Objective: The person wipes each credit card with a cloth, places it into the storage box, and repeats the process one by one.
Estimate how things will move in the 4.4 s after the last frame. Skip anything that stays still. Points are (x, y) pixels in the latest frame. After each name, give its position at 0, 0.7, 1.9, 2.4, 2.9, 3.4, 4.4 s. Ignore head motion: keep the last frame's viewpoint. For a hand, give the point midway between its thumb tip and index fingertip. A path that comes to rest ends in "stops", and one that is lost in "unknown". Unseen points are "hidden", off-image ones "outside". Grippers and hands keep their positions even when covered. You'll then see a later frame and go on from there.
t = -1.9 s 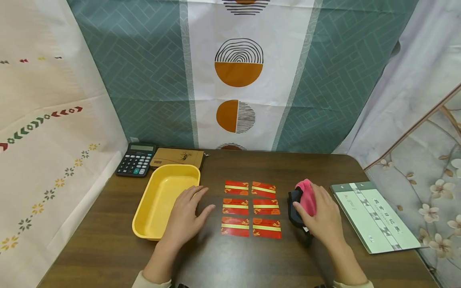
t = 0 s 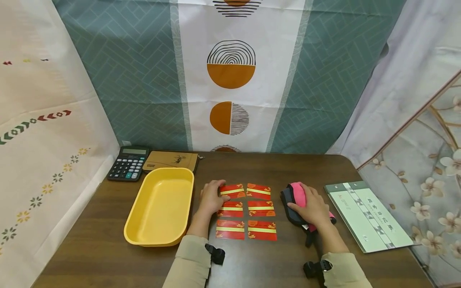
pink and black cloth: (297, 201) (297, 200) (295, 196) (286, 196) (266, 194) (266, 189) (260, 189)
red credit card: (233, 192) (230, 190) (233, 186) (249, 190) (250, 189) (249, 189) (247, 182)
left hand: (226, 189) (222, 188) (223, 183) (238, 184) (247, 186) (242, 186) (245, 182)
right hand: (293, 193) (294, 192) (294, 189) (280, 190) (259, 188) (258, 187) (246, 188)

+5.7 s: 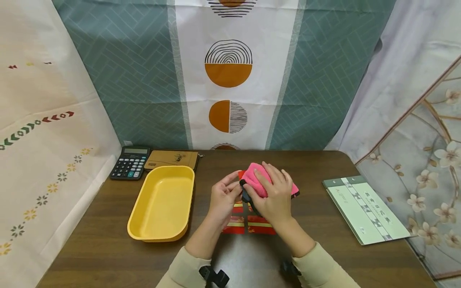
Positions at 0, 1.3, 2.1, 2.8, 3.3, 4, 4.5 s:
pink and black cloth: (257, 181) (266, 185) (261, 186) (267, 183) (276, 184) (264, 184) (262, 183)
left hand: (241, 178) (235, 179) (238, 183) (233, 182) (230, 182) (238, 185) (242, 184)
right hand: (247, 178) (260, 182) (253, 185) (260, 181) (271, 178) (257, 188) (254, 180)

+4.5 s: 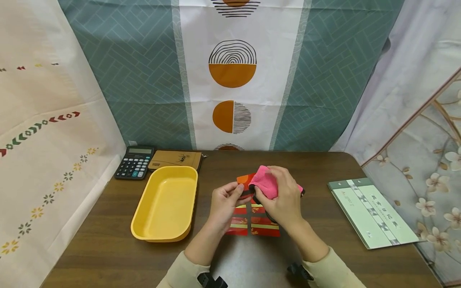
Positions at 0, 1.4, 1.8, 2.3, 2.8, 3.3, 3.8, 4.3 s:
pink and black cloth: (265, 185) (275, 190) (270, 191) (264, 191) (267, 190) (267, 188) (263, 191) (272, 184)
right hand: (257, 182) (268, 186) (264, 186) (256, 187) (255, 188) (258, 186) (251, 193) (261, 181)

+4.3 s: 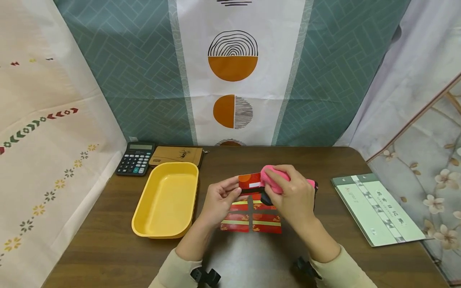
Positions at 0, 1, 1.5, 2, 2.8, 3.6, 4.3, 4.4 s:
pink and black cloth: (274, 182) (286, 188) (288, 189) (286, 189) (282, 192) (286, 192) stops
red credit card: (253, 182) (239, 178) (204, 166) (177, 165) (179, 183) (177, 186) stops
left hand: (242, 184) (225, 177) (189, 165) (164, 165) (168, 180) (186, 167) (232, 173) (237, 175)
right hand: (262, 179) (278, 180) (281, 181) (279, 181) (275, 184) (280, 184) (283, 185) (283, 186)

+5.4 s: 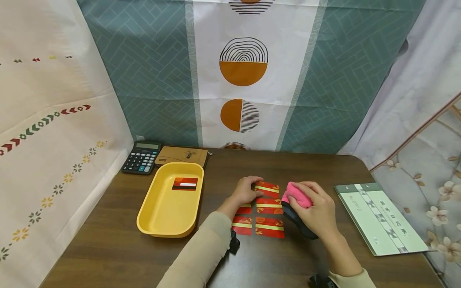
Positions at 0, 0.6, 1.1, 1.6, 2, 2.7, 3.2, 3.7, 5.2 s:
pink and black cloth: (297, 199) (297, 201) (295, 201) (293, 200) (293, 199) (283, 194) (265, 193) (267, 195) (269, 193)
red credit card: (267, 190) (263, 187) (260, 187) (266, 180) (268, 176) (262, 184) (251, 187) (256, 181) (253, 188)
left hand: (261, 186) (256, 184) (251, 180) (255, 175) (256, 171) (248, 179) (251, 184) (244, 181) (249, 186)
right hand: (290, 192) (290, 194) (289, 194) (285, 195) (285, 194) (278, 188) (258, 190) (255, 193) (260, 187)

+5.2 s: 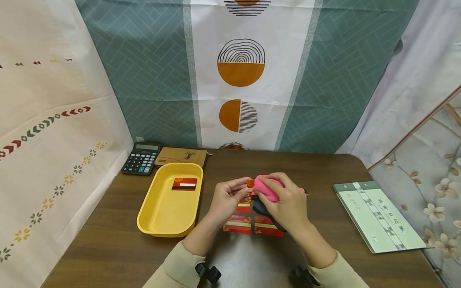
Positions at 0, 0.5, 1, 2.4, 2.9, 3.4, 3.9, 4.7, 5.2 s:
pink and black cloth: (267, 191) (270, 187) (275, 187) (295, 191) (288, 191) (275, 189) (272, 187) (270, 183) (269, 189)
left hand: (247, 185) (252, 187) (249, 186) (238, 181) (239, 183) (240, 180) (248, 183) (253, 184) (252, 184)
right hand: (258, 186) (260, 181) (266, 180) (290, 180) (283, 182) (270, 183) (263, 185) (263, 179) (265, 182)

